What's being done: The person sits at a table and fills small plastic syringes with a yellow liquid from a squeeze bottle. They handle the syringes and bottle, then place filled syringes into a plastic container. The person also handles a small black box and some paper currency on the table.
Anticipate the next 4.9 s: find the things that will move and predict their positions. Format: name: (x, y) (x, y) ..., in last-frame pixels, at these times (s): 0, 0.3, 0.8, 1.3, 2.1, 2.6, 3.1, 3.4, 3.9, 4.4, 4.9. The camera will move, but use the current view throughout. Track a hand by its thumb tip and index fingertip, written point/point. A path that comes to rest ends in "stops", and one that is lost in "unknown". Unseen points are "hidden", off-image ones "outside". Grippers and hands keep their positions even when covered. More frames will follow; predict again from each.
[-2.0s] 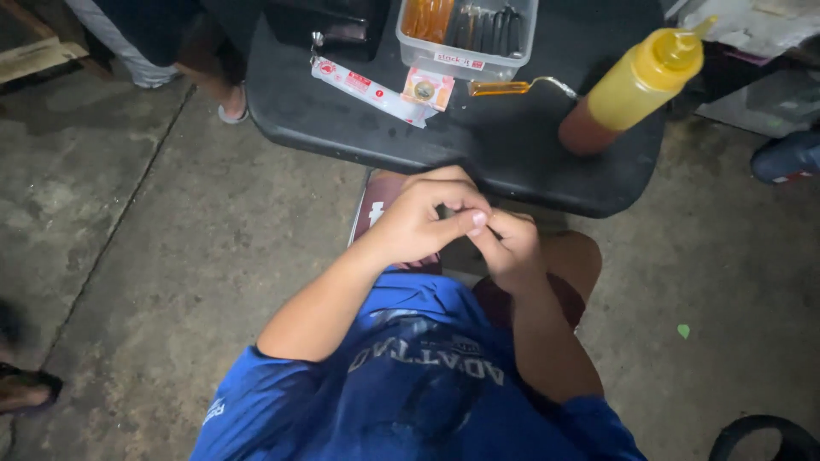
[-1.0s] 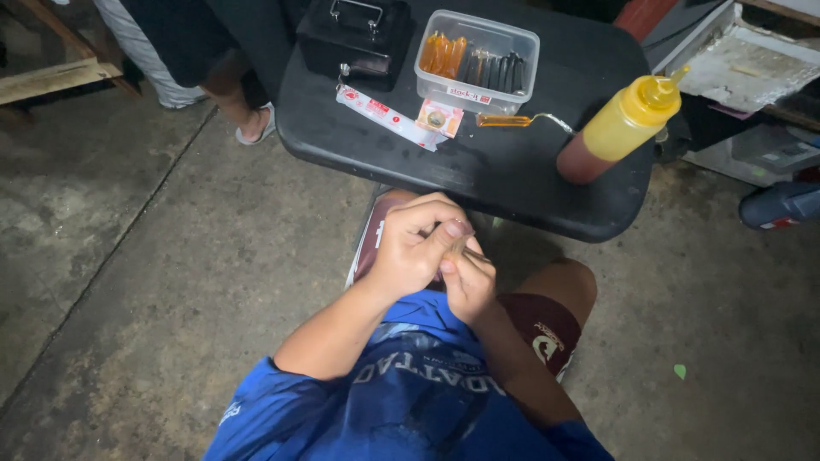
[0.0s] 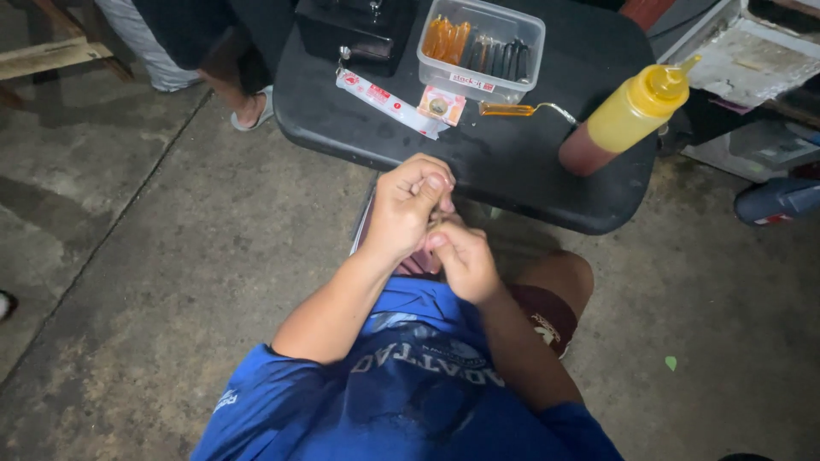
plastic tube pouch of orange liquid: hidden (429, 243) (418, 262) (418, 259) (418, 253) (488, 247) (489, 234) (491, 233) (475, 248) (464, 252) (434, 248)
left hand: (439, 167)/(448, 195) (435, 168)/(441, 204) (435, 214)/(441, 239) (462, 223)/(462, 240) (412, 169)/(425, 196) (457, 239)/(476, 264) (457, 243)/(465, 232) (465, 250)/(474, 245) (453, 252)/(459, 251) (452, 262)/(461, 256) (443, 261)/(449, 242)
right hand: (431, 229)/(424, 249) (424, 247)/(413, 261) (418, 255)/(409, 270) (450, 242)/(441, 259) (413, 257)/(405, 268) (519, 227)/(492, 235) (526, 215)/(508, 212) (523, 213)/(502, 212) (504, 227)/(484, 225) (475, 237)/(460, 241) (438, 249)/(445, 248)

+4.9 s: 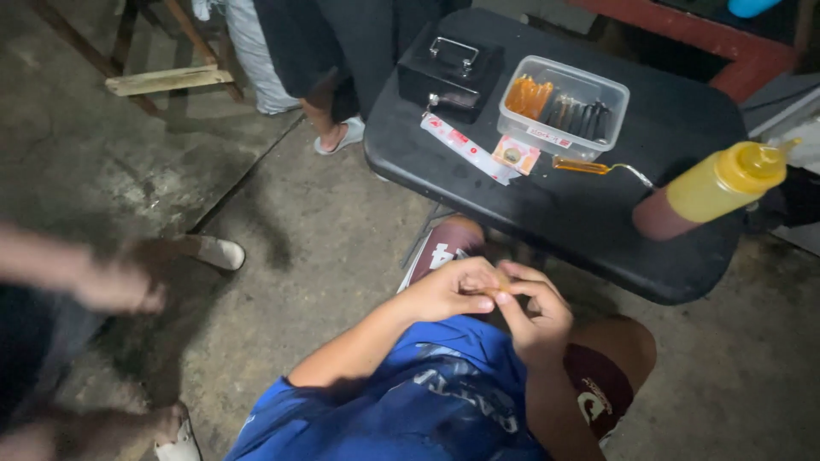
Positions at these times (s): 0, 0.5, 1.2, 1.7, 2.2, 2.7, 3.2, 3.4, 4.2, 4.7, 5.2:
plastic tube pouch of orange liquid: (493, 291) (507, 277) (482, 302) (479, 310) (491, 313) (478, 286) (461, 301) (483, 283) (492, 289) (496, 277) (493, 290)
left hand: (499, 304)/(508, 287) (492, 293)/(499, 294) (476, 299)/(480, 304) (477, 309)/(473, 314) (485, 322)/(483, 322) (496, 289)/(500, 285) (484, 279)/(486, 298) (485, 280)/(482, 300) (479, 293)/(495, 292) (485, 289)/(490, 290) (487, 287)/(492, 290)
right hand: (498, 291)/(505, 292) (497, 287)/(498, 305) (491, 304)/(483, 301) (484, 316)/(481, 316) (506, 307)/(500, 313) (503, 290)/(498, 299) (486, 298)/(492, 275) (483, 298)/(489, 272) (505, 289)/(502, 265) (497, 287)/(505, 254) (483, 292)/(489, 268)

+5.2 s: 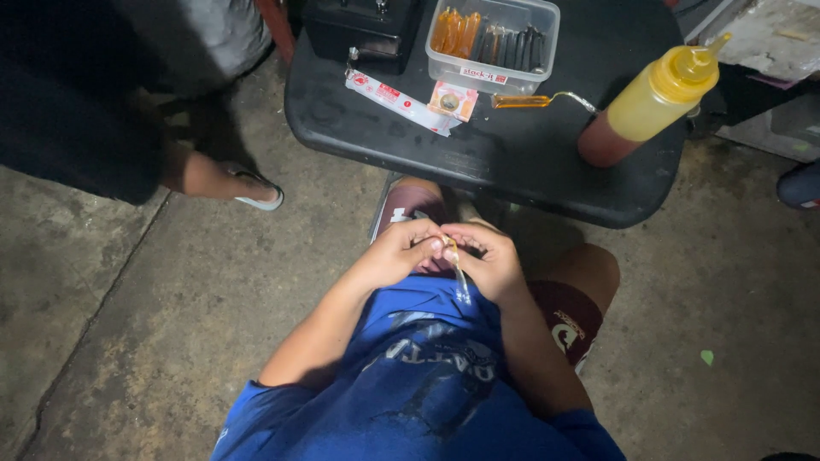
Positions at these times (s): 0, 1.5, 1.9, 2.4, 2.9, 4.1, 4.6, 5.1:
plastic tube pouch of orange liquid: (451, 247) (426, 254) (439, 235) (446, 257) (439, 279) (443, 242) (456, 258) (453, 261)
left hand: (445, 246)/(451, 248) (441, 229)/(447, 241) (438, 234)/(441, 243) (447, 265)/(454, 269) (442, 261)/(467, 266) (442, 257)/(439, 233) (457, 272)/(454, 246) (460, 276)/(454, 254)
right hand: (441, 252)/(443, 226) (464, 242)/(456, 222) (444, 257)/(441, 231) (436, 276)/(444, 264) (464, 262)/(467, 262) (470, 232)/(470, 242) (468, 257)/(470, 267) (459, 265)/(462, 278)

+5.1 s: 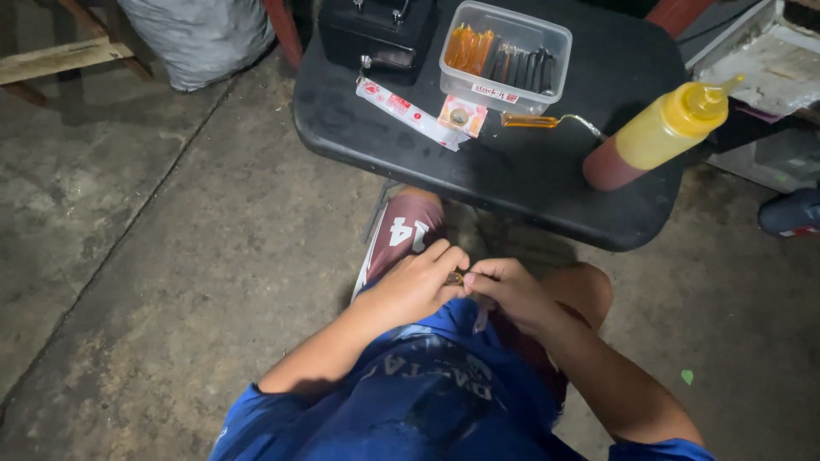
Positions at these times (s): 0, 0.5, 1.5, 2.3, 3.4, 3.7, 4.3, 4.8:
plastic tube pouch of orange liquid: (459, 278) (452, 284) (433, 286) (450, 269) (461, 284) (452, 292) (435, 308) (456, 283)
left hand: (465, 294)/(461, 271) (455, 294)/(456, 274) (419, 297)/(437, 296) (443, 288)/(438, 293) (456, 288)/(454, 282) (460, 297)/(463, 301) (457, 279)/(458, 291) (451, 272)/(454, 284)
right hand: (464, 281)/(466, 294) (460, 282)/(460, 295) (463, 298)/(459, 292) (464, 302)/(463, 279) (467, 289)/(458, 268) (473, 294)/(468, 255) (450, 294)/(464, 295) (475, 287)/(485, 303)

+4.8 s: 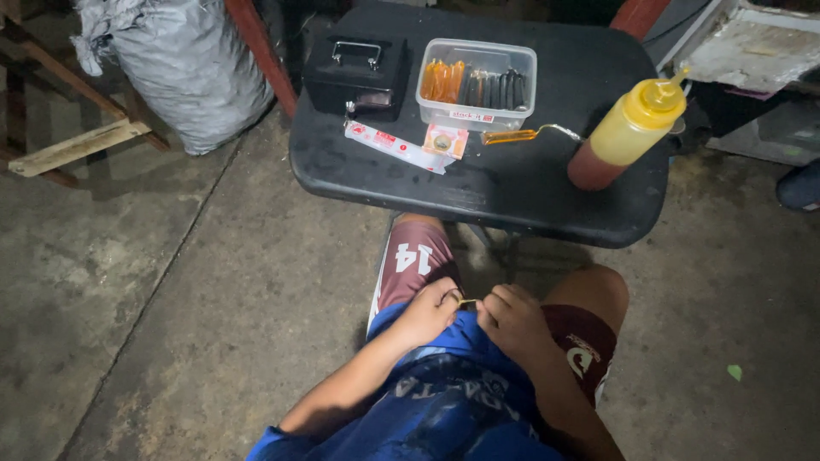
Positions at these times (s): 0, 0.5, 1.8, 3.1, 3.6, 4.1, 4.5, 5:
plastic tube pouch of orange liquid: (463, 301) (482, 303) (486, 296) (494, 298) (500, 305) stops
left hand: (457, 291)/(461, 302) (476, 309)/(484, 315) (473, 310)/(481, 315) (487, 312)/(491, 317) (495, 316)/(498, 323) (492, 313)/(499, 321) (494, 318)/(489, 330) (491, 318)/(502, 312)
right hand: (480, 302)/(493, 317) (488, 294)/(505, 315) (512, 292)/(519, 297) (514, 281)/(507, 287) (525, 286)/(518, 290) (514, 302)/(498, 299) (515, 300)/(493, 318) (539, 294)/(514, 306)

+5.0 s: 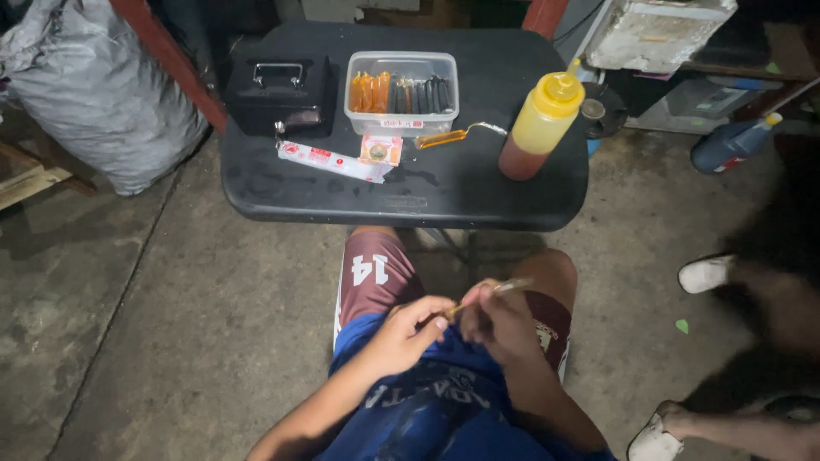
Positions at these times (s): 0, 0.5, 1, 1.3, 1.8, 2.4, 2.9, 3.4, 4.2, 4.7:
plastic tube pouch of orange liquid: (456, 309) (424, 164) (448, 149) (448, 149) (448, 149) (448, 149) (448, 149) hidden hidden hidden
folded banknotes with coin: (381, 150) (381, 150) (381, 150) (381, 150) (394, 149) (339, 140) (252, 156) (220, 167) (217, 153) (211, 53)
black cash box: (279, 93) (279, 93) (279, 93) (279, 93) (279, 93) (279, 93) (279, 93) (271, 93) (274, 79) (279, 73)
left hand: (444, 319)/(454, 311) (424, 177)/(417, 168) (439, 203)/(436, 194) (384, 182)/(384, 175) (379, 160)/(381, 154) (332, 141)/(331, 124) (254, 154)/(248, 141) (221, 160)/(228, 155) (221, 151)/(223, 134) (203, 59)/(210, 51)
right hand: (485, 288)/(465, 304) (484, 288)/(475, 256) (491, 288)/(476, 278) (487, 294)/(472, 287) (486, 295)/(472, 289) (486, 292)/(471, 287) (447, 249)/(438, 243) (291, 132)/(272, 81) (266, 24)/(271, 20) (265, 12)/(271, 15)

